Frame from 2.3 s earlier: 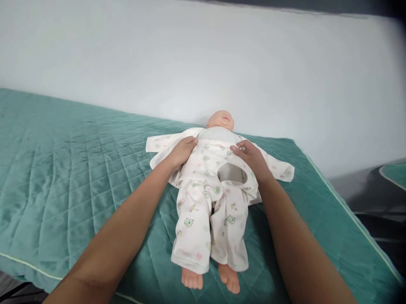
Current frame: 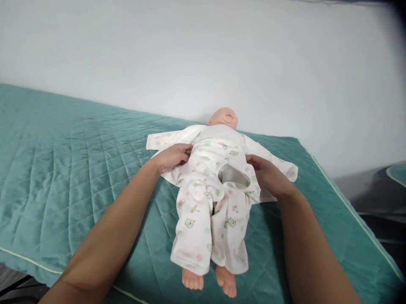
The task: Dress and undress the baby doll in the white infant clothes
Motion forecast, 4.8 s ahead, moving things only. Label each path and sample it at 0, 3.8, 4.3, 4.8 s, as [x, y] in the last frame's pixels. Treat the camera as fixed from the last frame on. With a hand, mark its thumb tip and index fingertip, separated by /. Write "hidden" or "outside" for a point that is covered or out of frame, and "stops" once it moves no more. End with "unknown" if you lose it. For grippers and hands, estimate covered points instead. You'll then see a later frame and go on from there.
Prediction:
left hand: [191, 161]/[196, 155] [206, 146]/[210, 146] [206, 148]/[208, 146] [195, 150]/[196, 142]
right hand: [239, 173]/[242, 165] [231, 160]/[231, 161] [232, 159]/[236, 167] [239, 159]/[239, 158]

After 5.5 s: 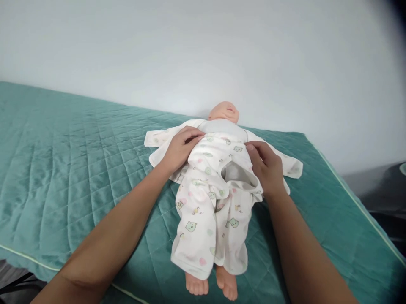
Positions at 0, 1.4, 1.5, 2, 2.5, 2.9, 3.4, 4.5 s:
white printed baby pants: [216, 194] [215, 202] [215, 202] [216, 199] [214, 196] [214, 195] [214, 192] [210, 186]
left hand: [202, 137]/[206, 137] [215, 142]/[207, 144] [215, 140]/[206, 143] [213, 130]/[207, 134] [211, 128]/[205, 133] [211, 126]/[204, 130] [211, 124]/[204, 127] unknown
right hand: [249, 146]/[244, 147] [237, 151]/[248, 159] [239, 151]/[248, 160] [242, 138]/[243, 150] [241, 141]/[241, 147] [237, 146]/[238, 147] [240, 140]/[237, 148] [243, 137]/[233, 130]

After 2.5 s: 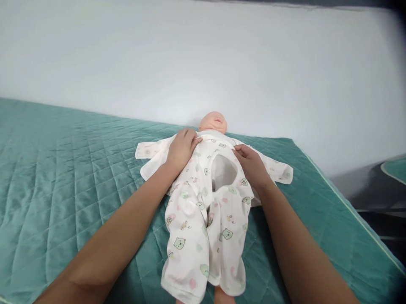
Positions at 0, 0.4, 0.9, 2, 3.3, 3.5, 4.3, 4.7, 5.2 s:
baby doll: [211, 165] [211, 165] [209, 164] [209, 165] [208, 175] stops
white printed baby pants: [208, 207] [208, 206] [207, 202] [204, 196] [204, 207] [202, 214] [207, 205] [206, 224] [206, 224]
right hand: [231, 149]/[231, 155] [228, 155]/[229, 155] [230, 149]/[228, 156] [233, 145]/[223, 139] [204, 274]/[196, 267] [206, 290]/[198, 292] [236, 278]/[229, 271] outside outside

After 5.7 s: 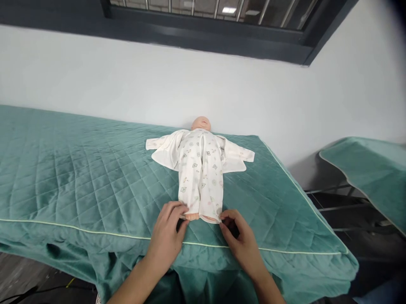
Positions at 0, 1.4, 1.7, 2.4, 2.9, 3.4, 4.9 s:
left hand: [184, 217]/[189, 210] [185, 171]/[186, 168] [185, 171]/[185, 168] [187, 174]/[188, 169] [186, 170]/[188, 167] [187, 169]/[189, 163] [165, 164]/[172, 165]
right hand: [222, 222]/[220, 218] [215, 174]/[213, 169] [214, 176]/[209, 172] [214, 173]/[211, 173] [212, 176]/[210, 176] [212, 178]/[204, 176] [235, 168]/[244, 169]

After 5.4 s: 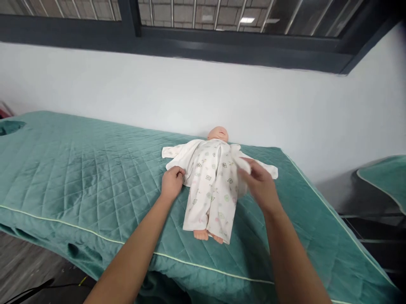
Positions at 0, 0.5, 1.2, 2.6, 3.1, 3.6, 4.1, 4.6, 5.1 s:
left hand: [179, 174]/[185, 174] [176, 172]/[181, 169] [184, 155]/[184, 157] [223, 138]/[223, 139] [219, 141]/[222, 140] [219, 142]/[219, 139] [225, 140]/[222, 139] [219, 143]/[222, 139] [218, 143]/[222, 140]
right hand: [241, 170]/[242, 171] [229, 170]/[231, 178] [228, 147]/[226, 143] [229, 143]/[225, 139] [226, 143]/[222, 141] [223, 142]/[220, 142] stops

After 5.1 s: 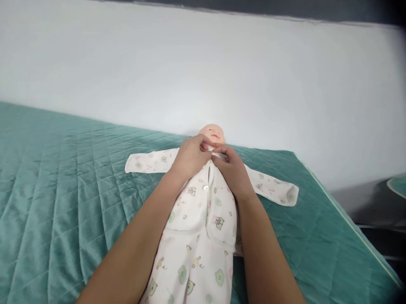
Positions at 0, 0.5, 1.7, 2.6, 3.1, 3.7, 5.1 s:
left hand: [206, 152]/[213, 146] [207, 151]/[210, 149] [215, 149]/[212, 151] [206, 150]/[217, 151] [205, 149]/[212, 149] [208, 164]/[208, 165] [210, 165]/[209, 166]
right hand: [214, 156]/[214, 152] [216, 154]/[215, 150] [214, 158]/[212, 153] [220, 156]/[217, 154] [216, 161]/[211, 154] [209, 178]/[219, 172] [214, 169]/[213, 170]

